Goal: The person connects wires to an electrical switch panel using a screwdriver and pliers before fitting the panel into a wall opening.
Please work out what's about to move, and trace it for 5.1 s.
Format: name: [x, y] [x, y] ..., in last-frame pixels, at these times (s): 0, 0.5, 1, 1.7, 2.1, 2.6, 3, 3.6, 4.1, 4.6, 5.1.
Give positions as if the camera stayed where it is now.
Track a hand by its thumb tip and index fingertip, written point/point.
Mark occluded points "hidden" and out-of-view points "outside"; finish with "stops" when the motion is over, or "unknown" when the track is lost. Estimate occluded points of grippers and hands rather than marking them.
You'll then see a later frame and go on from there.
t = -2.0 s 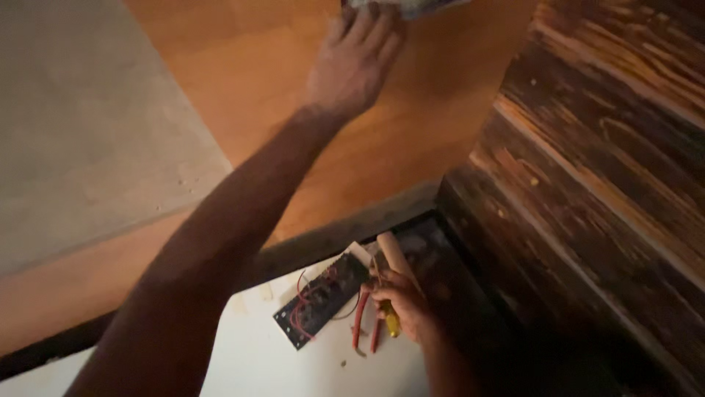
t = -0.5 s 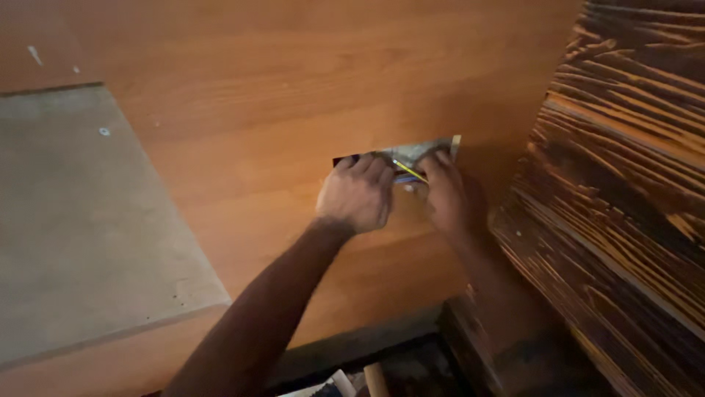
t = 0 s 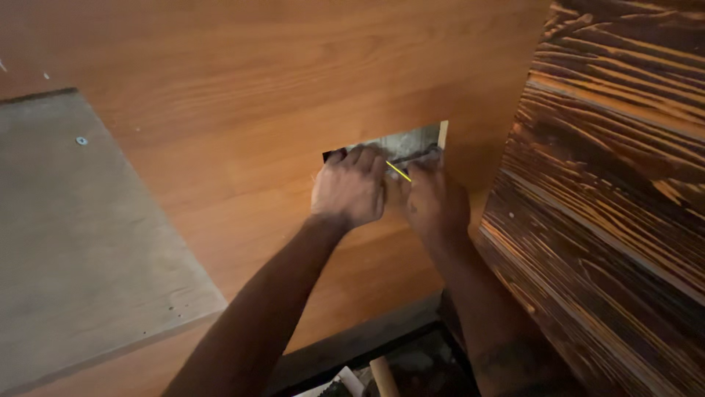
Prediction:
yellow tester screwdriver: [409, 179] [407, 183] [428, 202] [464, 135] [435, 273] [430, 267] [421, 280] [404, 303] [392, 307] [397, 306] [423, 218]
blue and black wire bundle: [399, 169] [396, 174] [416, 184] [434, 180] [412, 238] [416, 233] [414, 240] [409, 242] [402, 243] [403, 241] [410, 190]
left hand: [380, 184]/[380, 162] [387, 178]/[379, 160] [384, 179]/[384, 159] [382, 185]/[384, 160] [381, 184]/[383, 162] [374, 187]/[375, 170] [373, 183]/[370, 154] [377, 178]/[368, 159] [377, 171]/[370, 151] [381, 175]/[375, 155] [387, 184]/[395, 166]
right hand: [407, 183]/[412, 173] [401, 193]/[410, 189] [436, 186]/[443, 172] [431, 136]/[434, 151] [410, 262]/[401, 260] [406, 267]/[409, 248] [436, 260]/[420, 261] [462, 246]/[440, 272] [452, 246]/[435, 267] [450, 250]/[434, 271] [399, 219]/[413, 205]

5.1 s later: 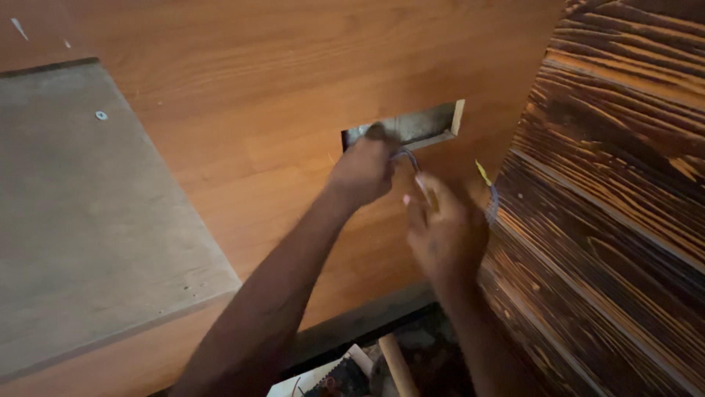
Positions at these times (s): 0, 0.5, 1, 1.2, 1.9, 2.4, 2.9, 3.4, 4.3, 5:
yellow tester screwdriver: [430, 198] [416, 149] [429, 141] [434, 137] [415, 149] [415, 159] [435, 150] [445, 167] [414, 161] [412, 140]
blue and black wire bundle: [416, 171] [406, 156] [468, 234] [468, 229] [459, 251] [462, 242] [454, 222] [441, 241] [456, 256] [432, 234]
left hand: [392, 165]/[400, 147] [391, 160]/[392, 151] [385, 161]/[386, 137] [390, 156]/[389, 138] [390, 151]/[381, 144] [388, 154]/[388, 144] [392, 156]/[387, 149] [390, 155]/[381, 151] [385, 175]/[381, 163] [372, 192]/[382, 170]
right hand: [406, 200]/[419, 186] [422, 169]/[424, 148] [414, 153]/[425, 154] [412, 152]/[420, 158] [431, 158]/[429, 154] [412, 171]/[425, 172] [415, 161]/[417, 171] [423, 169]/[416, 177] [404, 170]/[411, 158] [404, 155]/[405, 140]

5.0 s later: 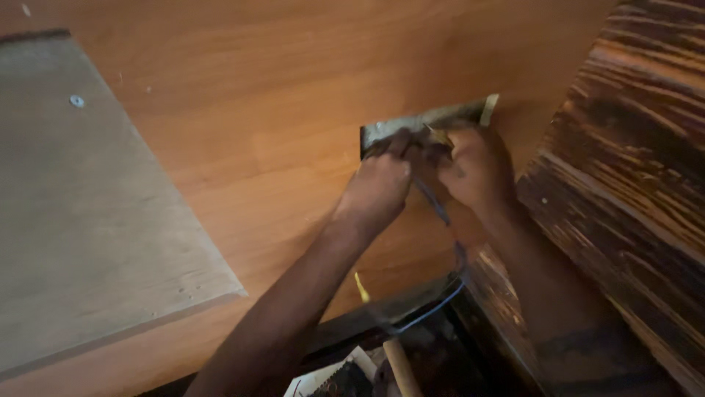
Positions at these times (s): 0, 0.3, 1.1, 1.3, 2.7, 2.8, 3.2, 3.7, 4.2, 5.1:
yellow tester screwdriver: [443, 138] [428, 149] [455, 295] [423, 336] outside stops
blue and black wire bundle: [456, 240] [462, 235] [457, 235] [452, 234] [413, 224] [412, 231] [401, 245] [414, 247] [395, 224] [401, 235]
left hand: [391, 192]/[402, 168] [399, 175]/[418, 148] [391, 170]/[410, 149] [390, 190]/[407, 160] [355, 339]/[354, 335] [354, 341]/[354, 338] [355, 342]/[359, 334] [361, 320]/[368, 322] [353, 310]/[360, 313] [324, 311]/[331, 302]
right hand: [429, 154]/[432, 137] [432, 157]/[423, 137] [422, 285]/[442, 274] [401, 318]/[395, 316] [348, 387]/[354, 383] [358, 380]/[362, 373] [366, 349]/[362, 348] [398, 352]/[383, 352] [395, 353]/[380, 354] [376, 372]/[365, 366]

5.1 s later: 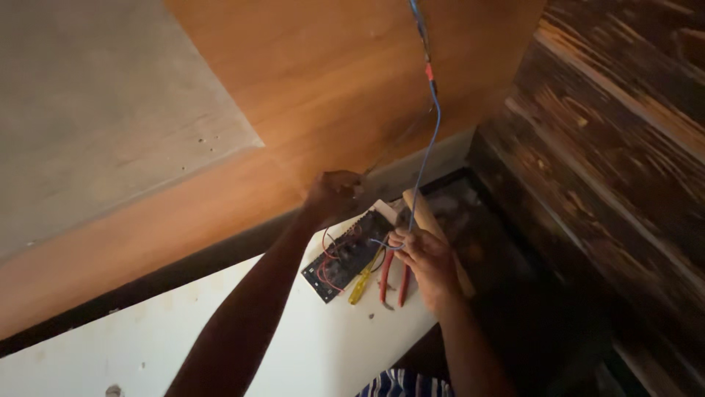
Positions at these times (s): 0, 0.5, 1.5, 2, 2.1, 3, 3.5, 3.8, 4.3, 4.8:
red-handled pliers: [394, 269] [394, 269] [398, 249] [390, 242] [388, 239] [386, 241] [390, 238] [389, 239] [384, 245] [412, 236]
blue and black wire bundle: [434, 94] [437, 89] [386, 98] [376, 100] [378, 98] [379, 96] [380, 96] [382, 94] [384, 98] [368, 104]
left hand: [353, 185]/[359, 177] [369, 255]/[377, 246] [375, 239]/[380, 235] [361, 218]/[362, 210] [360, 219]/[361, 210] [354, 222]/[364, 208] [352, 230]/[358, 212] [354, 231]/[361, 209] [333, 220]/[342, 215] [331, 221]/[344, 213]
right hand: [410, 233]/[399, 231] [409, 230]/[401, 225] [380, 280]/[402, 263] [378, 263]/[376, 262] [375, 254]/[372, 248] [380, 255]/[381, 239] [380, 249]/[384, 239] [382, 255]/[387, 264] [375, 256]/[385, 271] [397, 239]/[391, 246]

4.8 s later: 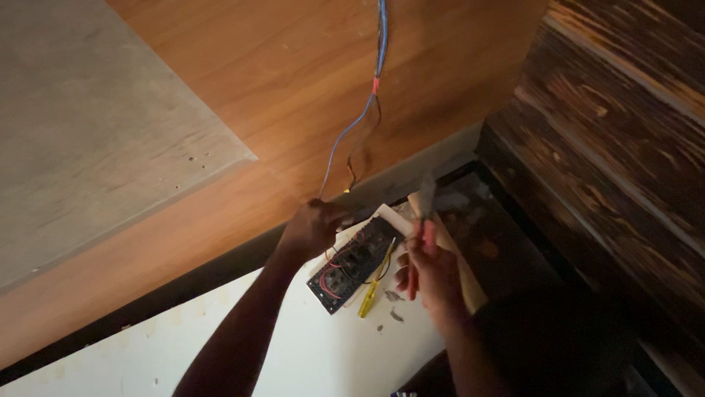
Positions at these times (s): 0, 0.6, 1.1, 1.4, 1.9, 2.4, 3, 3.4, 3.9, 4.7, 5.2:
yellow tester screwdriver: [374, 286] [374, 286] [374, 286] [374, 286] [374, 286] [374, 286] [374, 286] [374, 286] [371, 289] [440, 221] [441, 210]
red-handled pliers: [424, 237] [396, 245] [397, 244] [396, 243] [408, 234] [426, 230] [417, 236] [421, 251] stops
blue and black wire bundle: [372, 97] [372, 93] [373, 94] [375, 91] [368, 103] [376, 112] [377, 107] [386, 107] [385, 107] [376, 107] [369, 105]
left hand: [339, 222]/[352, 214] [354, 221]/[368, 207] [363, 231]/[370, 213] [365, 228]/[370, 213] [415, 255]/[382, 234] [431, 236]/[397, 242] [397, 213]/[383, 222] [378, 209]/[380, 215] [387, 208]/[387, 204] [386, 216]/[387, 214] [381, 211]/[381, 210]
right hand: [408, 241]/[402, 247] [387, 255]/[383, 246] [391, 256]/[390, 240] [390, 255]/[399, 255] [411, 255]/[413, 250] [428, 241]/[433, 233] [410, 242]/[410, 264] [419, 271]/[445, 263] [388, 286]/[374, 283] [450, 217]/[485, 205] [482, 218]/[471, 213]

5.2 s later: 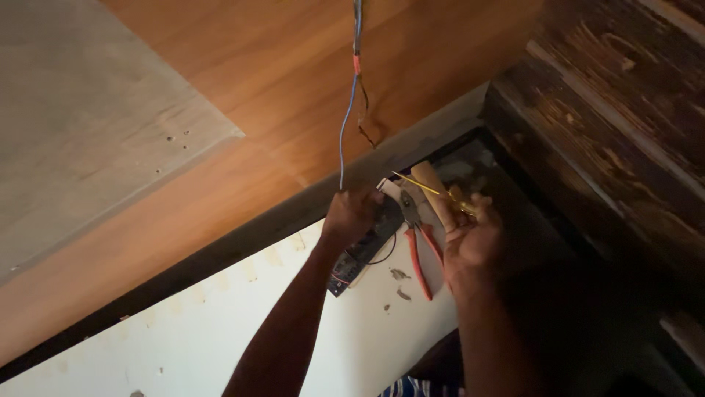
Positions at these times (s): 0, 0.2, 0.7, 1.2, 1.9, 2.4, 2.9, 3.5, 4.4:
right hand: [485, 198]/[473, 193] [487, 200]/[467, 197] [492, 207]/[468, 195] [493, 206]/[464, 195] [468, 203]/[457, 202] [457, 200]/[453, 194] [480, 196]/[453, 192] [479, 191]/[449, 190] [480, 194]/[447, 193]

